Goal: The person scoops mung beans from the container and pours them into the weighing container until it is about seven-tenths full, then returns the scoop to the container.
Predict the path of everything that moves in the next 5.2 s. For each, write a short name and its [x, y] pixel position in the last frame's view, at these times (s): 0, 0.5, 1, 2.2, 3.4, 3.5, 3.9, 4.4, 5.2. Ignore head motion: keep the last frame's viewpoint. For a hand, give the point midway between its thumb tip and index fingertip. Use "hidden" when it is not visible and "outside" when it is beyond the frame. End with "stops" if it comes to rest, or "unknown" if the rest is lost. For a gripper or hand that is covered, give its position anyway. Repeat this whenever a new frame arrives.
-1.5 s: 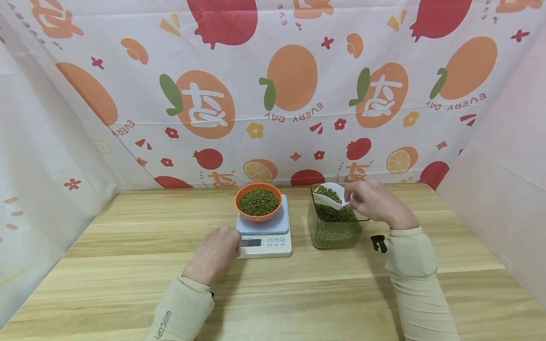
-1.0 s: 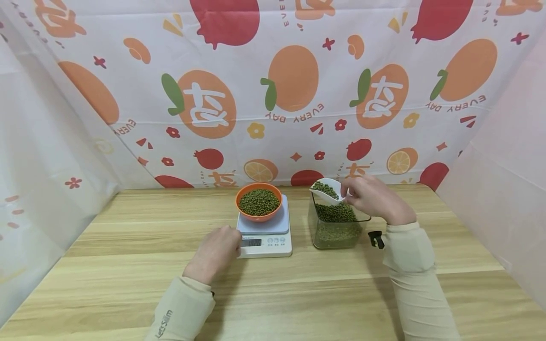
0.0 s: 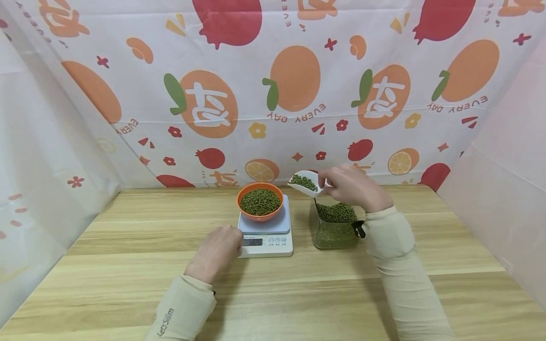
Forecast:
white plastic scoop: [305, 183] [297, 182] [288, 182] [274, 185] [277, 181] [277, 181] [279, 180] [285, 177] [305, 177]
right hand: [310, 191] [302, 189] [291, 189] [274, 183] [277, 174] [277, 174] [277, 176] [287, 175] [306, 183]

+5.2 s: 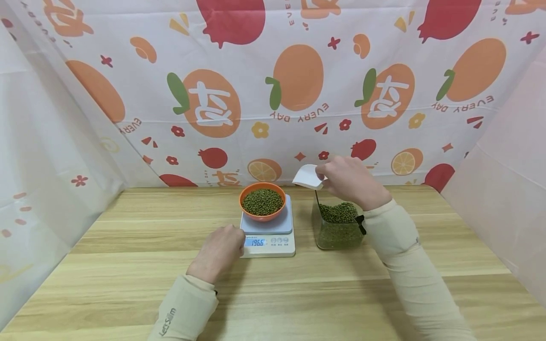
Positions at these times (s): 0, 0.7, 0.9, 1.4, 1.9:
white plastic scoop: [308, 177] [326, 181] [333, 182] [338, 195] hidden
right hand: [309, 183] [330, 188] [336, 190] [340, 202] unknown

